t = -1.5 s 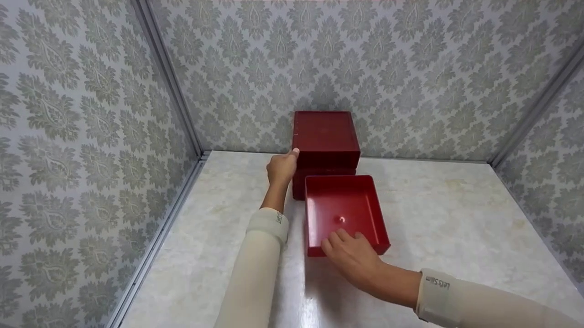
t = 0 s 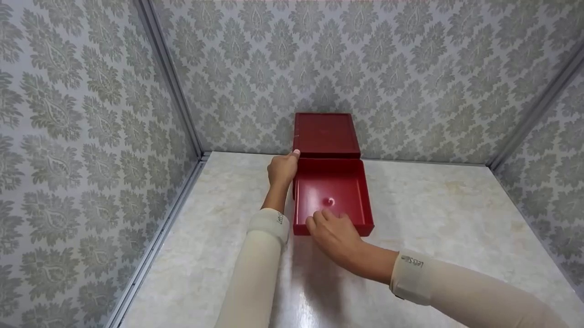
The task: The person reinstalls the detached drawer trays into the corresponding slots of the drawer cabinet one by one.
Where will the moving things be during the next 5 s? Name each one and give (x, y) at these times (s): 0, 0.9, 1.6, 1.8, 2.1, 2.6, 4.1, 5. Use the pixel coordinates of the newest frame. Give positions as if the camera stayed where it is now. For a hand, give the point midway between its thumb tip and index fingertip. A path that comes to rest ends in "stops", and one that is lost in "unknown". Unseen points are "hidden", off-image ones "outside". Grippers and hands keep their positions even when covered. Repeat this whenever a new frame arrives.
red drawer tray with blue knob: (331, 197) (327, 186) (327, 186) (327, 186) (327, 186) (329, 175) (328, 162) (328, 162)
right hand: (315, 232) (311, 208) (295, 230) (300, 236) (310, 226) (314, 210) (313, 186) unknown

